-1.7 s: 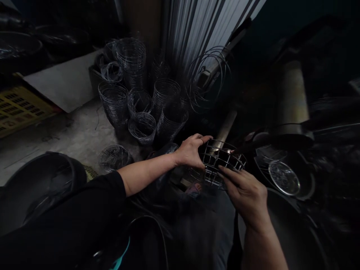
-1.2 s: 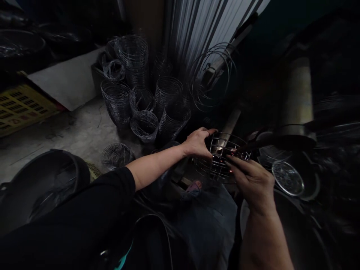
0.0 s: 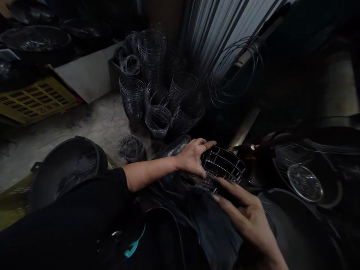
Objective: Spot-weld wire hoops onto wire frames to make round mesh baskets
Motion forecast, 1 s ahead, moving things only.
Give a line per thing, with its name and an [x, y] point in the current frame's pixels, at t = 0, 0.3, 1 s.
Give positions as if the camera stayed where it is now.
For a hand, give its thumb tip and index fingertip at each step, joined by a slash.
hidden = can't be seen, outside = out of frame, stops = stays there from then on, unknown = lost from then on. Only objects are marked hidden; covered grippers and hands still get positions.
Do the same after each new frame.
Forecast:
round wire mesh basket: [220, 170] [224, 179] [242, 164]
left hand: [208, 178]/[218, 143] [216, 188]/[225, 153] [230, 171]/[237, 139]
right hand: [215, 193]/[211, 180] [218, 190]/[213, 185] [242, 174]/[234, 168]

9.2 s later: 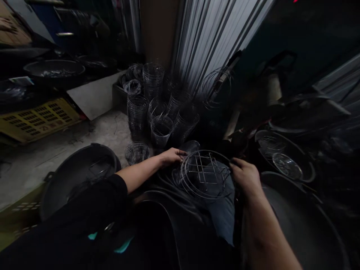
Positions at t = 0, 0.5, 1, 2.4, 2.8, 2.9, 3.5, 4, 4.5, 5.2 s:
round wire mesh basket: [206, 174] [206, 176] [205, 176] [206, 177] [206, 177] [206, 178] [206, 178] [207, 176] [204, 184] [211, 186]
thin wire hoop: [207, 175] [206, 179] [205, 179] [206, 180] [206, 180] [206, 180] [205, 179] [206, 177] [202, 142] [220, 178]
left hand: [183, 163]/[189, 156] [186, 162]/[191, 150] [187, 165]/[193, 149] [191, 160]/[201, 146] [191, 161]/[201, 147] [190, 161]/[201, 147] [193, 166]/[200, 153] [195, 153]/[203, 139] [181, 121]/[185, 111] [206, 200]/[224, 192]
right hand: [227, 164]/[227, 161] [228, 185]/[228, 180] [225, 188]/[226, 179] [230, 185]/[231, 178] unknown

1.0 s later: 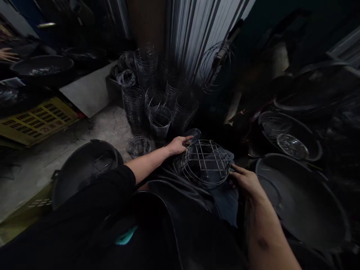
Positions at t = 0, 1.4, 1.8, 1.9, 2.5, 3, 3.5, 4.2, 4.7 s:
round wire mesh basket: [206, 163] [207, 164] [207, 164] [207, 164] [207, 164] [207, 162] [204, 170] [210, 171] [208, 166]
thin wire hoop: [206, 165] [207, 166] [206, 166] [207, 166] [206, 166] [206, 164] [199, 127] [219, 163] [211, 162]
left hand: [187, 153]/[193, 137] [191, 148]/[201, 132] [190, 149]/[201, 134] [190, 149]/[201, 134] [193, 154]/[200, 140] [194, 140]/[202, 125] [174, 106]/[178, 95] [205, 185]/[222, 175] [197, 145]/[204, 134]

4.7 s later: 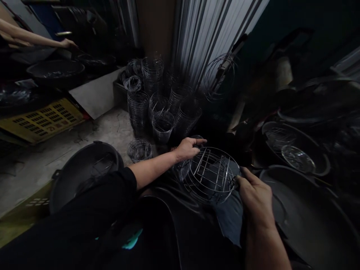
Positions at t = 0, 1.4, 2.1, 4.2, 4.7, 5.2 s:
round wire mesh basket: [209, 175] [208, 176] [207, 173] [217, 169] hidden hidden
bunch of short wire pieces: hidden hidden hidden outside outside [306, 212]
left hand: [199, 151]/[207, 141] [198, 157]/[200, 147] [196, 154]/[196, 146] [217, 163]/[217, 148] unknown
right hand: [236, 175]/[238, 167] [231, 182]/[234, 174] [228, 181]/[232, 174] unknown

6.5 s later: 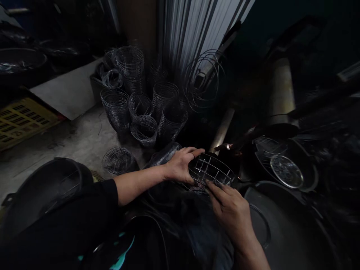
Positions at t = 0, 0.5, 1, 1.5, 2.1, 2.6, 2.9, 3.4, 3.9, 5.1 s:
round wire mesh basket: [211, 175] [222, 156] [221, 152] [220, 147] [210, 173] [213, 175] [209, 183] [212, 175] [221, 159] [220, 148]
bunch of short wire pieces: [206, 183] [218, 160] [220, 151] hidden hidden hidden hidden hidden hidden hidden
left hand: [199, 186]/[206, 150] [209, 166]/[213, 134] [212, 157]/[215, 128] [213, 154]/[212, 122] [199, 181]/[204, 146] [203, 186]/[210, 148] [200, 190]/[210, 156] [207, 187]/[208, 150] [213, 169]/[213, 136] [217, 151]/[215, 125]
right hand: [212, 188]/[206, 182] [222, 166]/[218, 162] [224, 157]/[221, 153] [223, 174]/[227, 162] [206, 183]/[200, 178] [229, 215]/[221, 209] [225, 239]/[217, 232] [213, 190]/[207, 182] [222, 170]/[216, 165] [234, 165]/[237, 159]

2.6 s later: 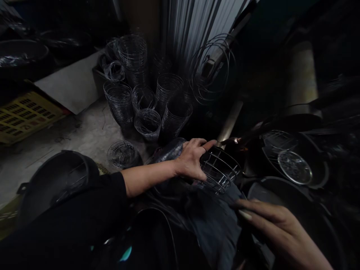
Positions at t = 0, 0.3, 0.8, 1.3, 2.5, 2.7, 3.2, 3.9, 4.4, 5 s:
round wire mesh basket: [218, 170] [214, 178] [217, 169] [228, 153] [227, 142] [225, 142] [226, 149] [224, 143] [210, 168] [217, 166]
left hand: [208, 180]/[216, 142] [205, 184]/[215, 150] [212, 181]/[214, 144] [218, 163]/[220, 129] [224, 145]/[222, 118] [224, 145]/[221, 118] [227, 149]/[221, 121] [210, 157]/[203, 121] [195, 175]/[202, 144] [205, 174]/[210, 141]
right hand: [236, 209]/[227, 203] [229, 232]/[221, 224] [219, 184]/[212, 176] [228, 165]/[222, 160] [242, 159]/[245, 153] [229, 166]/[226, 159] [212, 185]/[208, 176] [204, 205]/[201, 188] [207, 195]/[201, 188] [218, 180]/[212, 173]

